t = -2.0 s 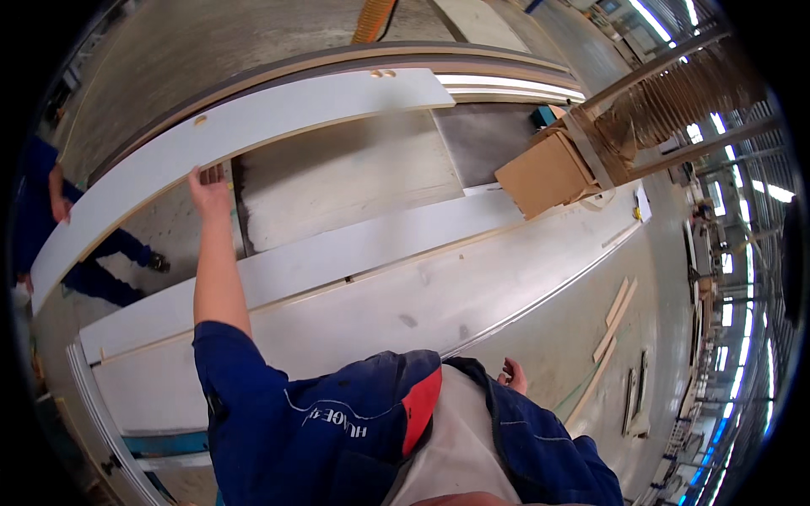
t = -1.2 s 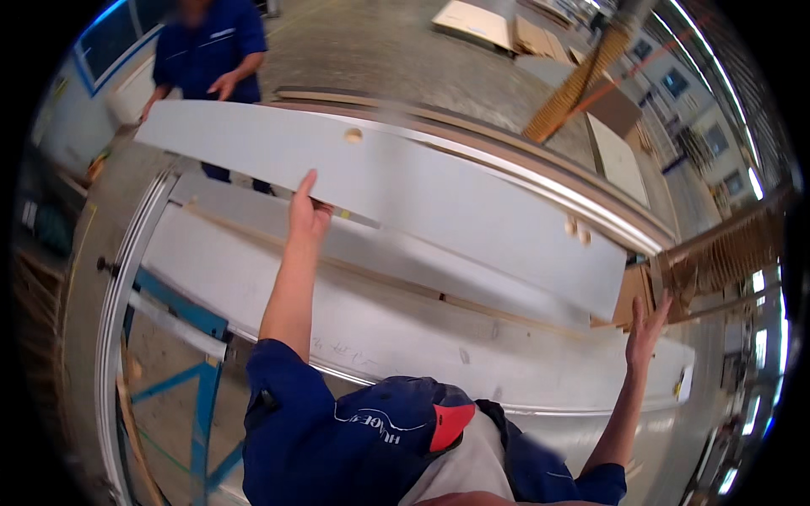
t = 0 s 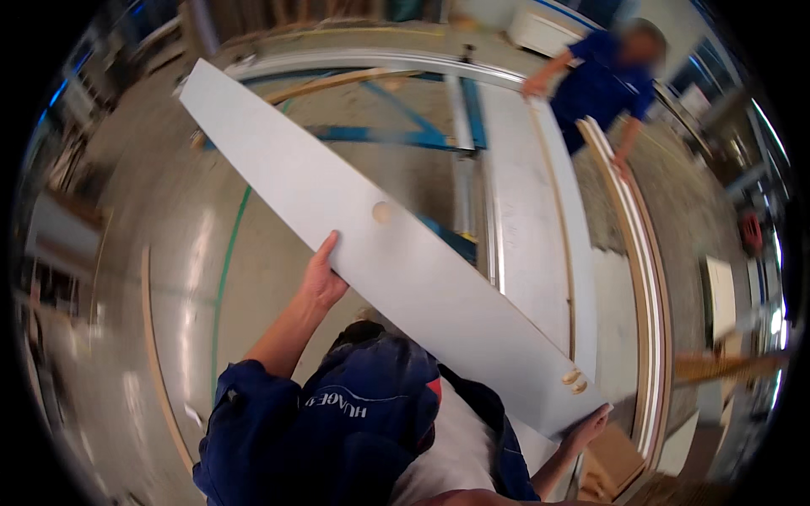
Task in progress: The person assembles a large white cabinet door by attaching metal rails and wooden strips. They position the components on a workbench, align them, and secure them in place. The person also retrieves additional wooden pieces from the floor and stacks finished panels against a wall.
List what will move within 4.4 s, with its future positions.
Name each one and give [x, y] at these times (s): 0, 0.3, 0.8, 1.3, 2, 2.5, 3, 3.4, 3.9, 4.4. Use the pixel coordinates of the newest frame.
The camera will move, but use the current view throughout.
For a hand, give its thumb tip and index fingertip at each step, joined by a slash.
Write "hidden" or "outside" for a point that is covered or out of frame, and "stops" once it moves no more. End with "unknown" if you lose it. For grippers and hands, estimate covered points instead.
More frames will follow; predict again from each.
wide white panel with round holes: [376, 249] [331, 298] [380, 324] [259, 341] [252, 318] [226, 355] [189, 334] [189, 334] hidden hidden
narrow white board: [576, 234] [576, 234] [576, 234] [576, 234] [576, 234] [576, 234] [576, 234] [576, 234] [576, 234] [583, 291]
left hand: [331, 235]/[347, 231] [293, 299]/[298, 283] [296, 333]/[306, 329] [292, 345]/[307, 336] [269, 332]/[276, 332] [265, 332]/[273, 335] [273, 330]/[282, 337] [320, 332]/[317, 334] [443, 304]/[438, 305] [561, 289]/[588, 289]
right hand: [610, 406]/[596, 402] [606, 362]/[601, 360] [519, 302]/[540, 293] [421, 284]/[443, 254] [224, 269]/[237, 260] [233, 336]/[235, 335] [419, 364]/[420, 369] [445, 417]/[443, 420] [447, 423]/[450, 425] [458, 447]/[454, 448]

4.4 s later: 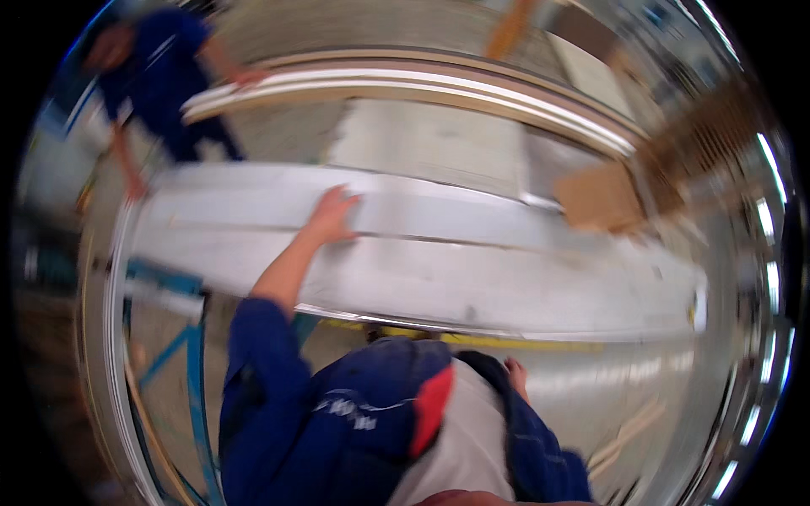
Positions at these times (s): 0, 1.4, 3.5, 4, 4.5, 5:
narrow white board: [361, 205] [308, 274] [291, 300] [349, 311] [492, 334] [586, 338]
sliding saw table with fence and blue frame: [424, 278] [424, 278] [409, 255] [431, 272] [469, 278] [566, 305]
left hand: [352, 237]/[359, 197] [382, 304]/[399, 268] [387, 341]/[406, 315] [390, 342]/[414, 324] [397, 343]/[425, 328] [486, 362]/[512, 343]
right hand: [510, 358]/[510, 356] [514, 336]/[519, 331] [562, 359]/[546, 355] [503, 445]/[493, 443] [445, 491]/[440, 489] [530, 485]/[524, 486]

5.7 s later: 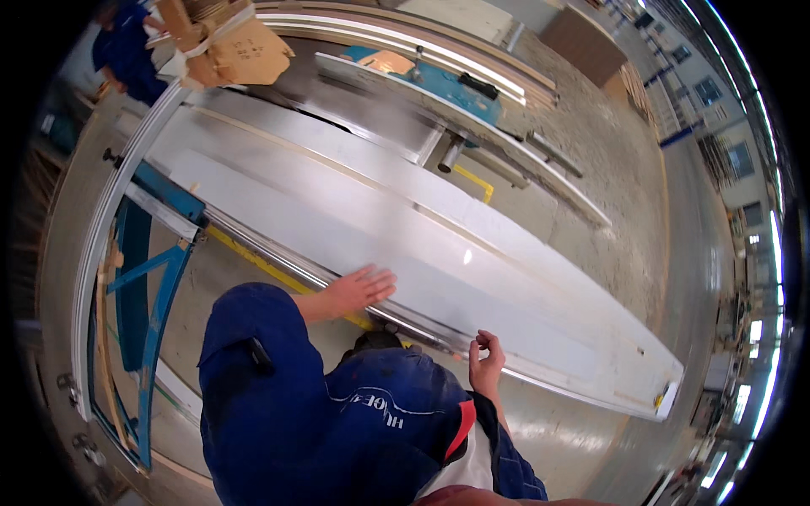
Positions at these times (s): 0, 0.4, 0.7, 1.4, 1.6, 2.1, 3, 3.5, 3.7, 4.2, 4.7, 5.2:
narrow white board: [399, 286] [455, 307] [487, 316] [510, 301] [527, 281] [535, 243] [548, 272] [550, 265] [547, 262] [542, 255] [534, 251] [524, 240]
sliding saw table with fence and blue frame: [399, 247] [436, 252] [506, 342] stops
left hand: [368, 299]/[393, 288] [444, 337]/[470, 324] [492, 374]/[512, 339] [512, 322]/[493, 308] [511, 285]/[492, 270] [495, 235]/[476, 216] [473, 245]/[456, 225] [488, 250]/[475, 229] [494, 251]/[480, 230] [494, 248]/[480, 228] [486, 243]/[473, 221] [456, 231]/[439, 210]
right hand: [474, 344]/[480, 333] [502, 351]/[512, 313] [532, 362]/[539, 332] [567, 354]/[576, 335] [567, 334]/[576, 313] [552, 289]/[559, 266] [560, 298]/[570, 262] [572, 301]/[583, 265] [573, 302]/[584, 266] [572, 301]/[584, 265] [566, 296]/[577, 260] [551, 282]/[561, 244]

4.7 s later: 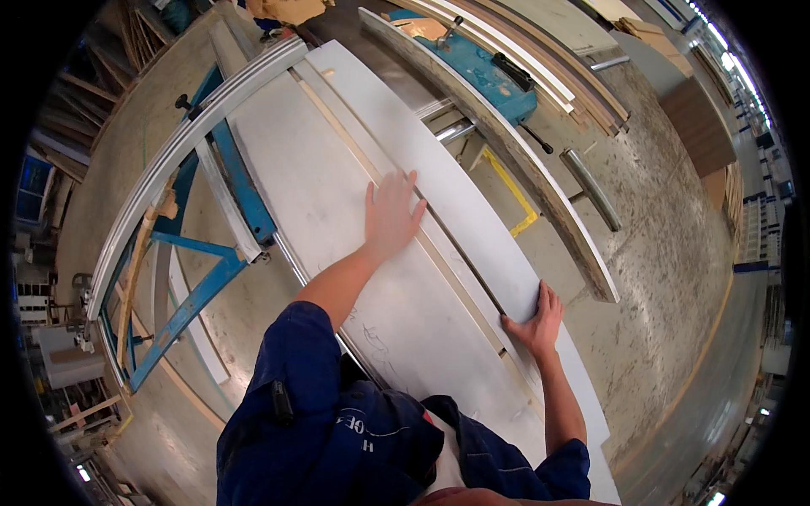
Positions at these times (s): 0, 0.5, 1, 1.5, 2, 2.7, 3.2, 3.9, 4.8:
narrow white board: [483, 240] [478, 224] [476, 245] [488, 242] [488, 212] [472, 188] [449, 184] [438, 186] [410, 167]
sliding saw table with fence and blue frame: [437, 335] [437, 335] [437, 335] [437, 335] [400, 275] [376, 223] [353, 209] [354, 200] [350, 205]
left hand: [423, 203]/[414, 172] [403, 183]/[392, 154] [432, 168]/[397, 162] [396, 153]/[369, 153] [411, 138]/[379, 131] [357, 241]/[326, 224] [363, 286]/[349, 304] [353, 267]/[343, 287] [352, 248]/[339, 265]
right hand: [509, 320]/[545, 284] [495, 291]/[529, 253] [460, 237]/[496, 202] [592, 362]/[598, 373] [578, 385]/[579, 397] [551, 334]/[554, 347] [529, 303]/[535, 316] [512, 280]/[518, 292] [493, 259]/[498, 269]

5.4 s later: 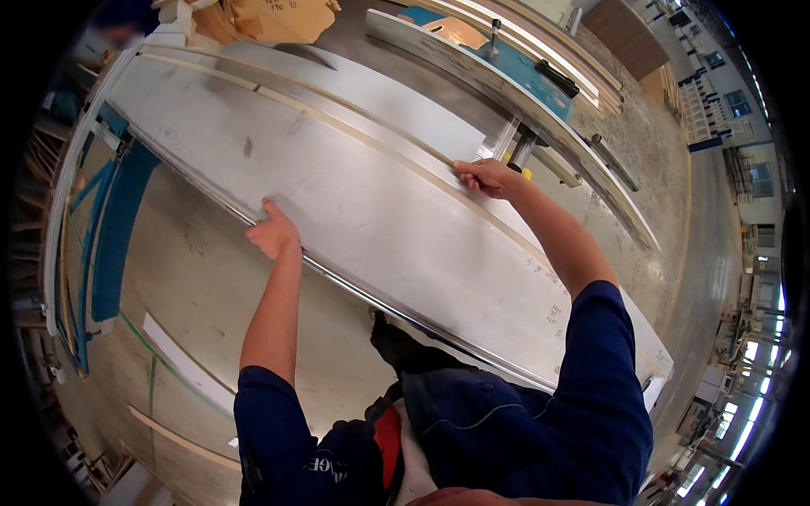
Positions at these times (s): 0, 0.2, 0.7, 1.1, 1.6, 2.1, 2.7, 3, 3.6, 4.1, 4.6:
narrow white board: [335, 78] [338, 80] [348, 92] [351, 94] [339, 92] [263, 67] [263, 67] [263, 67] hidden hidden hidden
sliding saw table with fence and blue frame: [259, 139] [260, 140] [270, 146] [277, 144] [290, 153] [270, 147] [237, 149] [622, 333] stops
left hand: [266, 195]/[258, 228] [271, 197]/[263, 230] [275, 202]/[270, 230] [280, 200]/[274, 230] [286, 201]/[276, 231] [273, 195]/[264, 221] [347, 358]/[343, 354] [419, 489]/[422, 490] [440, 502]/[441, 496] outside outside
right hand: [454, 162]/[463, 172] [454, 166]/[462, 176] [455, 169]/[462, 179] [457, 168]/[464, 178] [462, 172]/[468, 184] [432, 183]/[440, 195] [381, 281]/[367, 262] [400, 303]/[378, 295] [388, 405]/[373, 399] outside outside

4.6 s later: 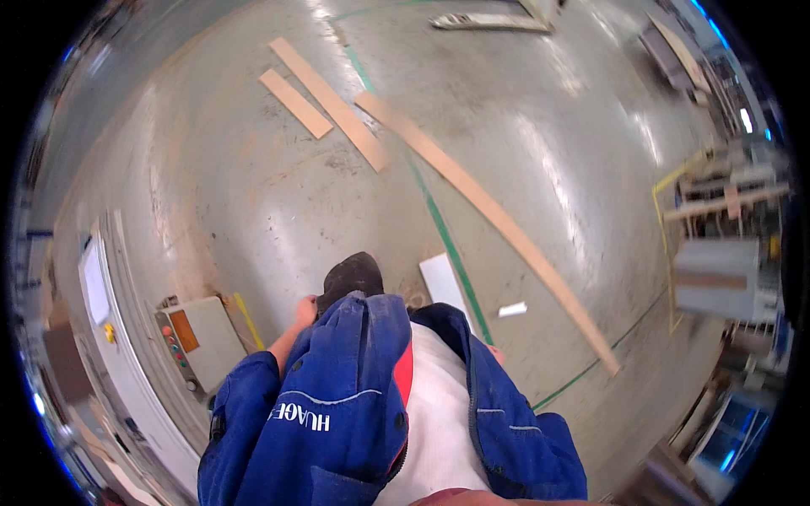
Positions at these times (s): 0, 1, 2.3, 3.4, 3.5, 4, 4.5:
short tan board: [295, 104] [295, 104] [282, 136] [322, 137] [318, 141] [260, 119] [283, 97]
longer board, tan and white faces: [329, 101] [329, 101] [349, 119] [306, 65] [298, 65] [264, 57] [258, 12]
left hand: [317, 299]/[315, 299] [284, 126]/[287, 133] [330, 115]/[306, 118] [292, 86]/[297, 100] [279, 94]/[287, 106] [228, 78]/[223, 87] [253, 62]/[238, 61]
right hand: [484, 344]/[484, 343] [406, 77]/[408, 80] [360, 140]/[366, 120] [310, 80]/[310, 98] [303, 78]/[301, 93] [272, 67]/[262, 88] [253, 57]/[251, 73]

